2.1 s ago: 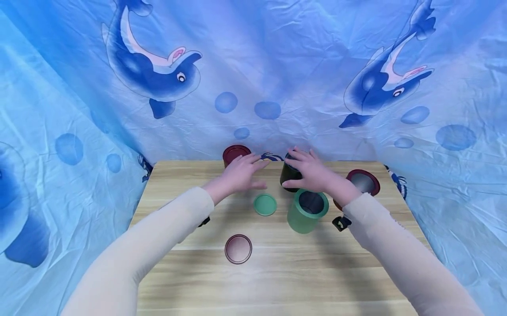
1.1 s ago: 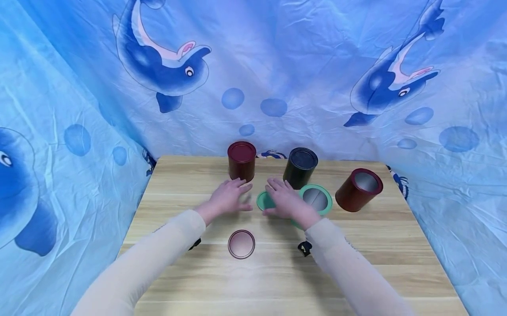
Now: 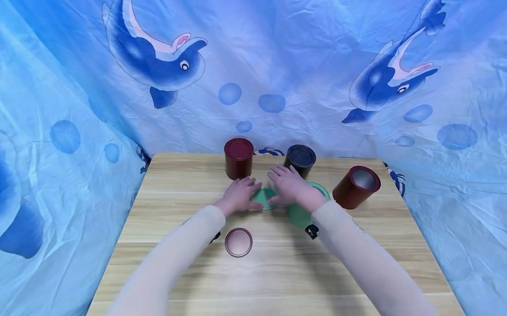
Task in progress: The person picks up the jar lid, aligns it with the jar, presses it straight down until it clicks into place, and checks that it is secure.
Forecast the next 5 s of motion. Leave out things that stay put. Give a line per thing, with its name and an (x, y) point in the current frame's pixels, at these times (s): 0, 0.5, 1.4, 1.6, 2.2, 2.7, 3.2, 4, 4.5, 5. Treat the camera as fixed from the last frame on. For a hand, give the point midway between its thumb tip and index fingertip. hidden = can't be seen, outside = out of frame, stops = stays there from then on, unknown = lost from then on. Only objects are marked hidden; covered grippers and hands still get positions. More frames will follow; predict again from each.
round green jar lid: (265, 199) (267, 199) (253, 201) (251, 202) (248, 203) (245, 203) stops
left hand: (258, 196) (265, 197) (250, 200) (247, 201) (241, 203) (237, 204) stops
right hand: (263, 189) (269, 186) (251, 196) (249, 200) (246, 203) (243, 204) stops

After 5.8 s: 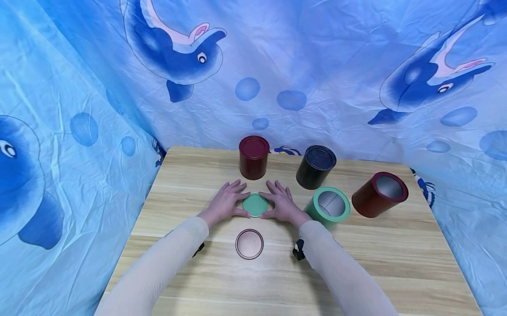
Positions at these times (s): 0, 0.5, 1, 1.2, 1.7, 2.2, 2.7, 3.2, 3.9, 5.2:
round green jar lid: (255, 205) (255, 206) (253, 204) (251, 202) (249, 198) (253, 192) (265, 185) (280, 181) (302, 182) (331, 189)
left hand: (246, 207) (246, 207) (243, 205) (241, 203) (239, 199) (242, 193) (254, 185) (270, 182) (291, 182) (321, 189)
right hand: (254, 205) (254, 205) (253, 204) (251, 202) (249, 198) (254, 193) (266, 185) (282, 183) (305, 184) (335, 191)

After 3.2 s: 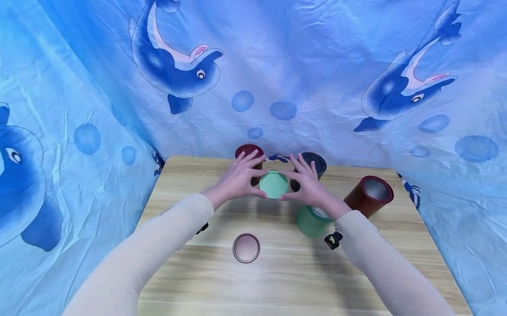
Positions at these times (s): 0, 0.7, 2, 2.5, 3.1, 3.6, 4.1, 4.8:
round green jar lid: (274, 184) (294, 184) (322, 190) (327, 193) (326, 197) (327, 199) (326, 202) (324, 206)
left hand: (264, 185) (284, 185) (312, 191) (316, 193) (317, 197) (318, 199) (317, 202) (315, 206)
right hand: (276, 186) (297, 186) (325, 192) (329, 195) (330, 199) (330, 202) (329, 206) (327, 208)

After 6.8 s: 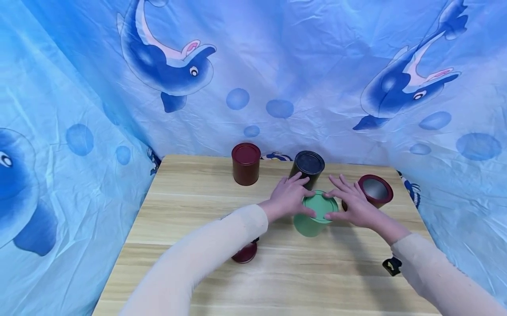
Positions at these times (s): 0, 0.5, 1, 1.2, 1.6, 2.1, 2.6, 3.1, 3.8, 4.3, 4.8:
left hand: (314, 206) (313, 205) (300, 192) (287, 188) (266, 186) (242, 194) (230, 215) (227, 232) (232, 244) (232, 248) (232, 249)
right hand: (322, 209) (322, 206) (312, 197) (301, 194) (284, 194) (266, 200) (252, 217) (247, 234) (245, 243) (244, 246) (244, 247)

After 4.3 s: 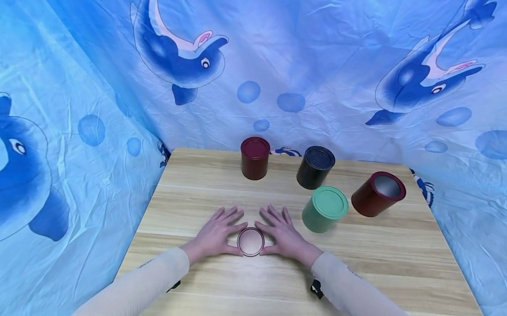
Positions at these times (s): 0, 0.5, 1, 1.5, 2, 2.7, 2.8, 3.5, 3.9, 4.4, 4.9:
round dark red jar lid: (250, 241) (251, 241) (251, 241) (251, 241) (251, 241) (252, 231) (252, 227) (274, 203) (299, 195) (330, 189) (350, 185)
left hand: (241, 241) (241, 243) (241, 243) (241, 243) (241, 243) (240, 233) (241, 229) (262, 202) (285, 192) (315, 187) (337, 184)

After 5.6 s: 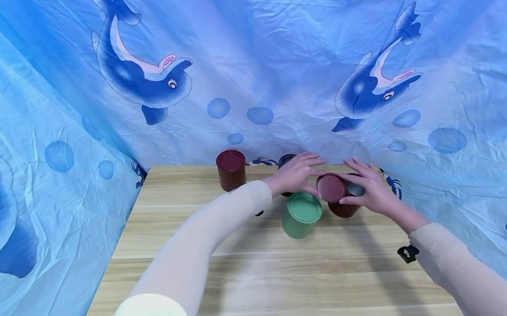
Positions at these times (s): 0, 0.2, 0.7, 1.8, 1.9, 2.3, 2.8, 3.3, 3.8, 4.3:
round dark red jar lid: (331, 188) (333, 187) (345, 188) (357, 184) stops
left hand: (322, 186) (324, 185) (335, 186) (348, 181) stops
right hand: (337, 189) (340, 189) (351, 190) (364, 186) stops

